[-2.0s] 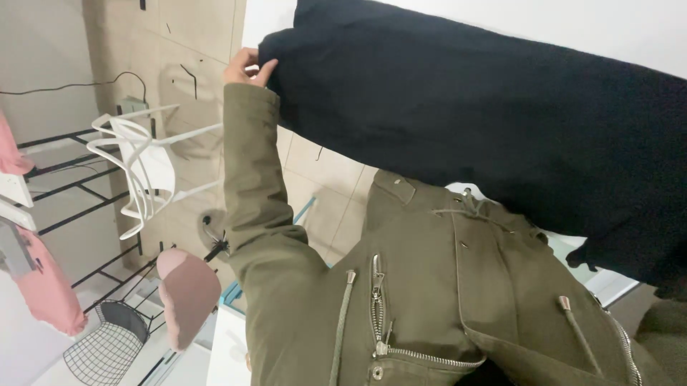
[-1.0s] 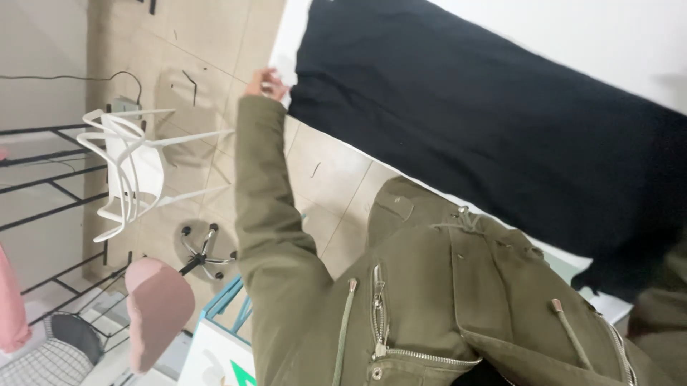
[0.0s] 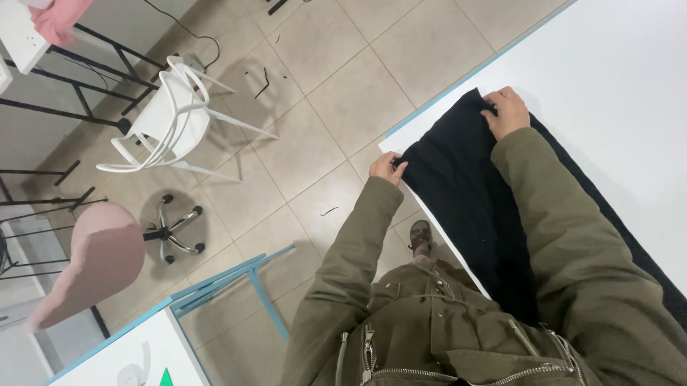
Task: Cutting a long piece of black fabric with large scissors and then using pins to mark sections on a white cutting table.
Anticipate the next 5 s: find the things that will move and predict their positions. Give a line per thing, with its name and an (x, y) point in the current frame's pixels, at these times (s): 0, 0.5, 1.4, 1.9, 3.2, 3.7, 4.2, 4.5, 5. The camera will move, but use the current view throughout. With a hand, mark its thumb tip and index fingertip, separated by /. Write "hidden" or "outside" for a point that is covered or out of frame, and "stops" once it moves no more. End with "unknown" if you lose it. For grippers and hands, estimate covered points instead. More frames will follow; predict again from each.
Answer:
long black fabric: (488, 220) (491, 221) (496, 215) (491, 211) (629, 320) stops
left hand: (406, 162)/(399, 157) (406, 165)/(399, 159) (404, 164)/(399, 154) (405, 164)/(397, 154) (475, 198)/(466, 163) (448, 177)/(431, 147) (488, 234)/(485, 197) (488, 231)/(483, 196) (502, 271)/(516, 243)
right hand: (481, 113)/(484, 99) (474, 110)/(482, 75) (478, 93)/(484, 87) (488, 92)/(494, 81) (439, 213)/(428, 183) (517, 151)/(538, 117) (489, 230)/(493, 197) (560, 204)/(578, 174) (537, 305)/(551, 276)

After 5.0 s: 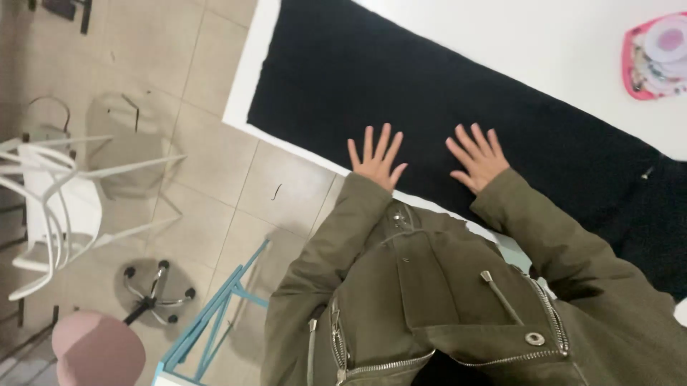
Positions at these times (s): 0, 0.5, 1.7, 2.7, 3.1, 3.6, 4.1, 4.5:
left hand: (406, 165)/(400, 132) (347, 101)/(331, 71) (333, 87)/(311, 56) (399, 109)/(383, 72) (389, 94)/(381, 61) (389, 89)/(382, 56) (454, 107)/(458, 61) (467, 199)/(464, 164)
right hand: (453, 174)/(449, 142) (661, 189)/outside (577, 182)/(599, 158) (520, 114)/(539, 97) (592, 151)/(604, 144) (664, 174)/(675, 167) unknown

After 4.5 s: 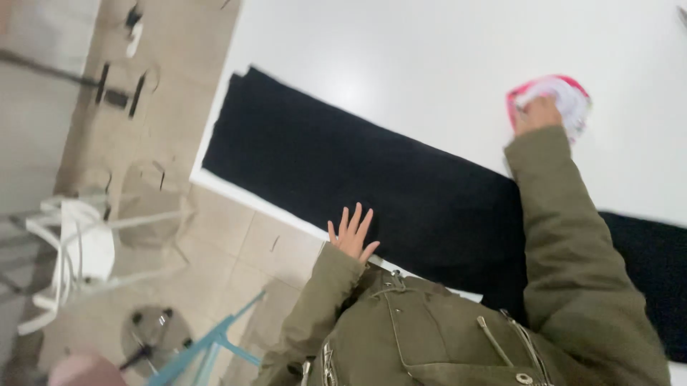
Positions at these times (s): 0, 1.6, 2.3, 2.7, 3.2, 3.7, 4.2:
left hand: (378, 243)/(372, 211) (100, 173)/(81, 174) outside (29, 56)/(13, 67) outside (36, 20)/(36, 42) (42, 89)/(49, 108)
right hand: (517, 108)/(530, 111) (69, 63)/(72, 61) outside outside outside outside (50, 103)/(52, 108)

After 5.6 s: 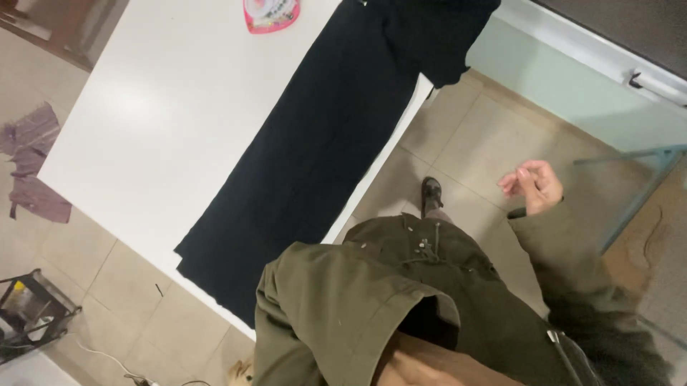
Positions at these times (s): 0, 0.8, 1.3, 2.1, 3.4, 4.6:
green-headed pin: hidden (351, 14) (354, 37) (355, 47) (341, 47) (323, 33)
right hand: (522, 166)/(520, 164) (369, 20)/(368, 18) (367, 40)/(366, 37) (364, 50)/(361, 47) (344, 57)/(347, 55) (318, 14)/(321, 12)

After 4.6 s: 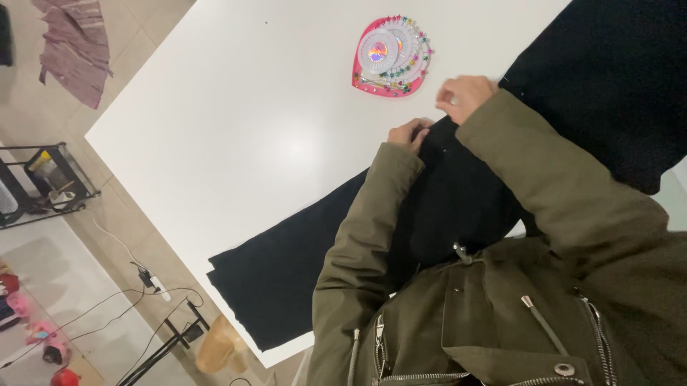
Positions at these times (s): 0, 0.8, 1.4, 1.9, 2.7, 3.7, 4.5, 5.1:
pink-headed pin: hidden hidden hidden (427, 161) (393, 169) (384, 179) (380, 175) (380, 175)
left hand: (427, 133)/(427, 124) (365, 180)/(357, 168) (386, 172)/(377, 159) (376, 174)/(370, 158) (377, 165)/(366, 155) (380, 165)/(376, 155) (374, 169)/(373, 157) (319, 207)/(316, 197)
right hand: (435, 107)/(440, 105) (402, 74)/(401, 64) (438, 156)/(439, 154) (432, 165)/(436, 162) (402, 170)/(404, 167) (388, 182)/(388, 181) (400, 155)/(404, 154) (378, 78)/(379, 73)

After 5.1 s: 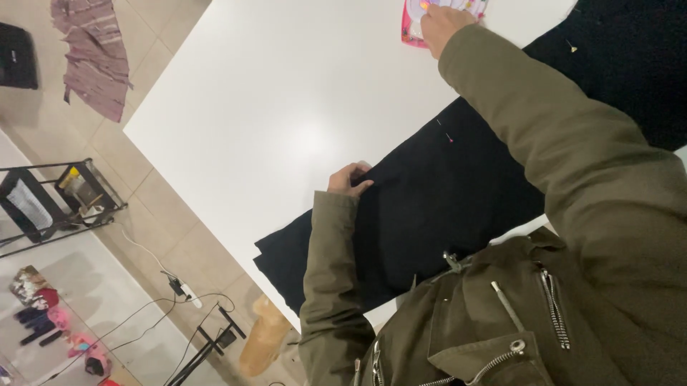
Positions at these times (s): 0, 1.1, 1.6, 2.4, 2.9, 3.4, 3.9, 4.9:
pale-headed pin: hidden (476, 121) (457, 155) (396, 162) (393, 170) (397, 174) (398, 176) (404, 172)
left hand: (374, 185)/(369, 174) (384, 190)/(376, 168) (385, 176)/(375, 174) (384, 165)/(370, 156) (387, 160)/(385, 159) (388, 164)/(386, 164) (386, 161)/(385, 159) (331, 217)/(316, 206)
right hand: (431, 40)/(433, 34) (476, 117)/(476, 102) (461, 151)/(460, 148) (404, 159)/(408, 161) (400, 174)/(397, 171) (399, 183)/(402, 181) (399, 178)/(400, 177) (438, 41)/(443, 35)

